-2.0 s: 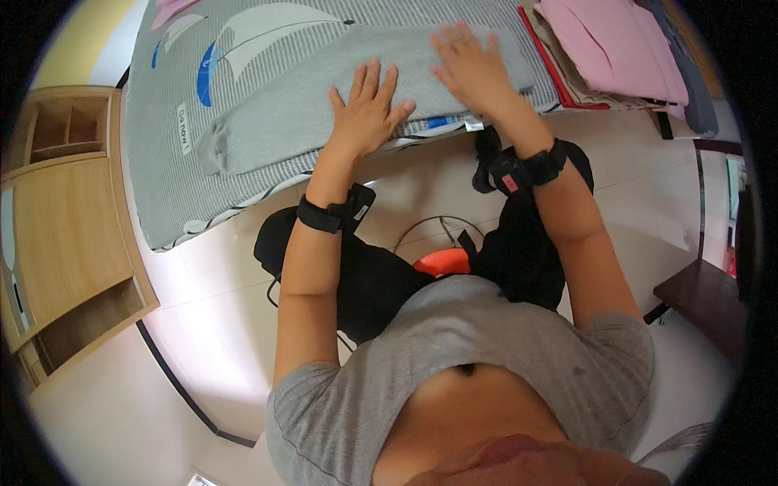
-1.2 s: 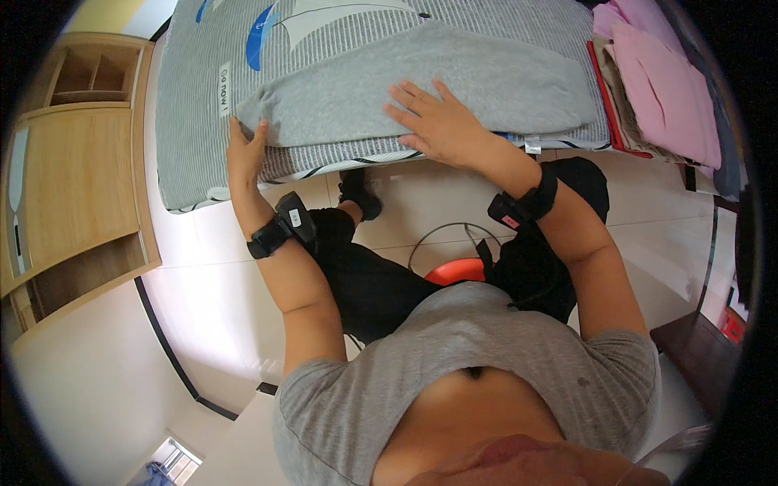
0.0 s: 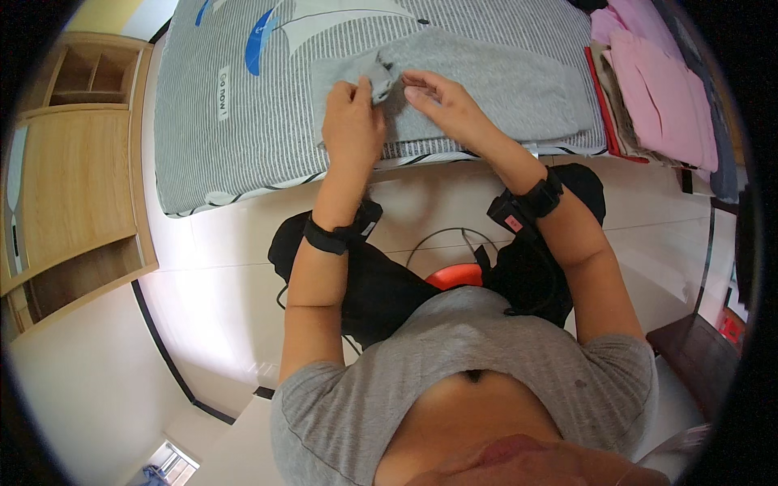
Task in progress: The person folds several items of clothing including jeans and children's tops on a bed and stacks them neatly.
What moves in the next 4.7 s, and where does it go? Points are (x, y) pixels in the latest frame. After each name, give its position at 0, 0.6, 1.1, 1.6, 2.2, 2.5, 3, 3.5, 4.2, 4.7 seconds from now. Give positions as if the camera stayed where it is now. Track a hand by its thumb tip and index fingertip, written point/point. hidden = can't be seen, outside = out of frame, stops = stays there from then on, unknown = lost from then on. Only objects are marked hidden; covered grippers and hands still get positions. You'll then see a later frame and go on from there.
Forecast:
gray sweatpants: (450, 83) (470, 83) (483, 89) (496, 99) (496, 99) (502, 95) (500, 90) (486, 94) (476, 115) (476, 115)
left hand: (377, 112)/(368, 80) (451, 109)/(434, 74) (457, 115)/(440, 78) (434, 129)/(437, 86) (373, 118)/(413, 82) (375, 114)/(416, 86) (386, 77)/(395, 61) (360, 57)/(366, 59) (373, 87)/(352, 77) (414, 39)/(385, 18)
right hand: (409, 93)/(407, 76) (522, 72)/(522, 54) (551, 86)/(560, 56) (560, 96)/(540, 82) (592, 125)/(561, 82) (585, 124)/(549, 80) (565, 108)/(551, 80) (549, 77)/(531, 77) (613, 129)/(603, 120) (678, 156)/(674, 149)

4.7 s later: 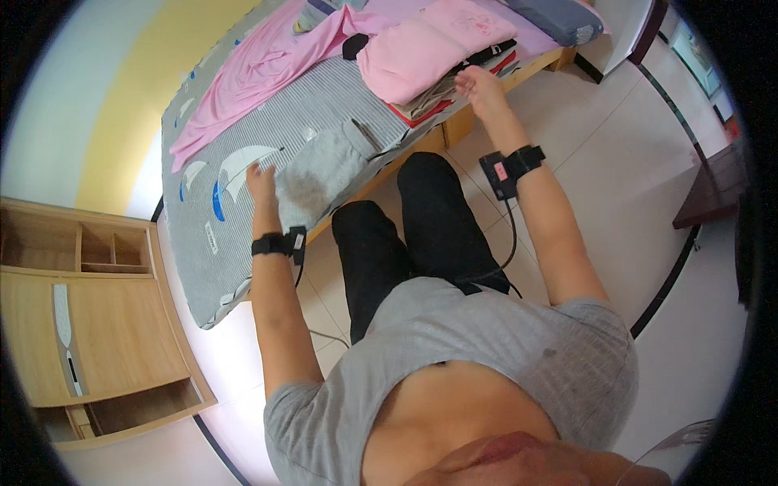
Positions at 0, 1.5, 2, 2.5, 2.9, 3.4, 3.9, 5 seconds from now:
gray sweatpants: (322, 173) (322, 173) (322, 173) (322, 173) (322, 173) (326, 177) (317, 186) (345, 151)
folded pink top: (432, 46) (380, 37) (265, 126) (268, 160) stops
left hand: (277, 163)/(263, 160) (328, 73)/(335, 67) (231, 172)/(234, 166) (237, 217)/(238, 219) (277, 203)/(279, 207) (298, 206)/(290, 211) (296, 208)/(292, 211) (294, 196)/(298, 202)
right hand: (468, 69)/(466, 68) outside (286, 89)/(286, 78) (315, 110)/(317, 109) (352, 127)/(361, 117) (351, 138)/(365, 120) (314, 150)/(320, 129) (375, 87)/(375, 65)

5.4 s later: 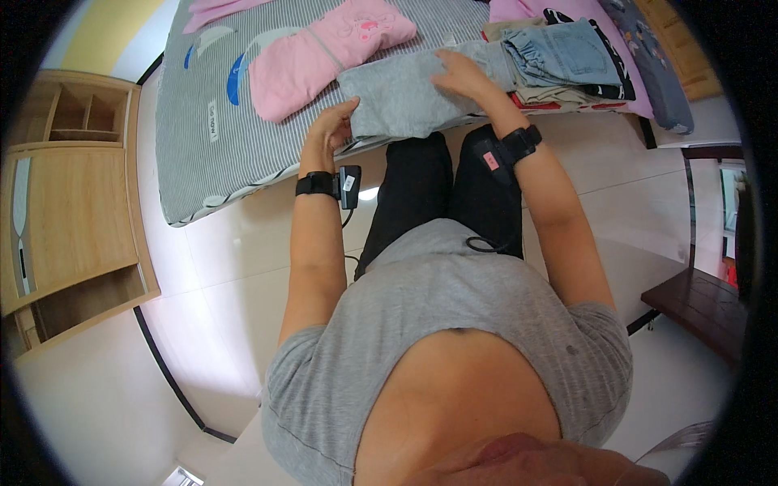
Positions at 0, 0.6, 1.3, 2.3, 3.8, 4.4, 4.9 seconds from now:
gray sweatpants: (416, 91) (424, 52) (450, 90) (456, 85) (407, 99) (418, 89) (450, 44)
left hand: (358, 100)/(361, 107) (402, 6)/outside (404, 79)/(408, 76) (446, 85)/(447, 77) (379, 98)/(362, 88) (385, 83)/(381, 78) (421, 39)/(409, 21)
right hand: (436, 77)/(441, 51) (415, 67)/(402, 42) (526, 73)/(509, 68) (523, 78)/(522, 67) (399, 124)/(387, 91) (529, 58)/(535, 56) (566, 64)/(567, 80)

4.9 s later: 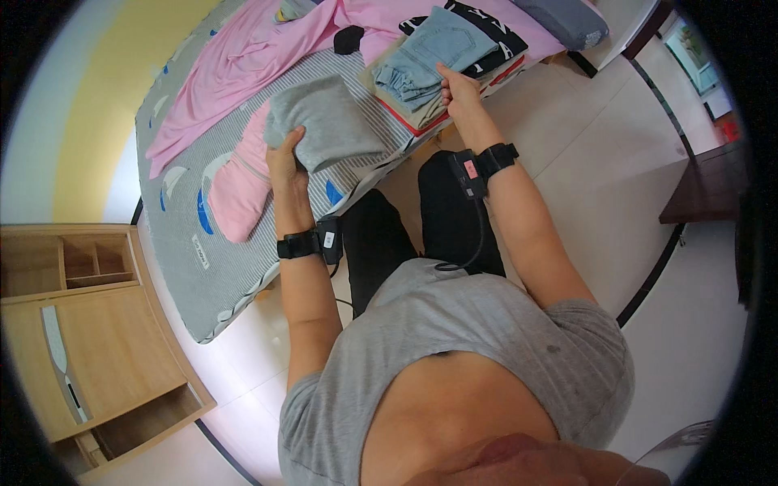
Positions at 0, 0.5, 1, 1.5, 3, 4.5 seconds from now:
gray sweatpants: (326, 122) (327, 119) (331, 117) (347, 95) (393, 88) (393, 88)
folded light blue jeans: (432, 56) (433, 56) (433, 56) (461, 36) (440, 50) (458, 44)
left hand: (303, 131)/(291, 118) (303, 127)/(290, 114) (308, 124)/(296, 111) (314, 95)/(319, 87) (388, 56)/(386, 52) (433, 83)/(434, 61)
right hand: (438, 64)/(448, 79) (437, 64)/(444, 73) (435, 59)/(440, 65) (479, 21)/(488, 13) (453, 40)/(460, 33) (427, 54)/(433, 40)

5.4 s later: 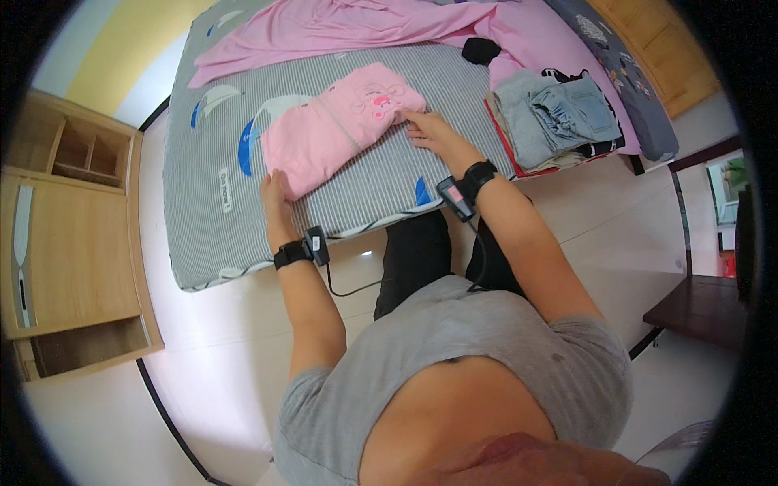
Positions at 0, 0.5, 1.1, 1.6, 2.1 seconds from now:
folded pink top: (340, 128) (339, 127) (446, 69) (552, 108) (562, 107)
left hand: (277, 169)/(282, 170) (296, 155)/(297, 158) (380, 95)/(375, 83) (519, 113)/(508, 99) (528, 102)/(506, 64)
right hand: (403, 109)/(408, 118) (384, 104)/(382, 98) (515, 50)/(512, 41) (605, 114)/(604, 110) (614, 110)/(630, 111)

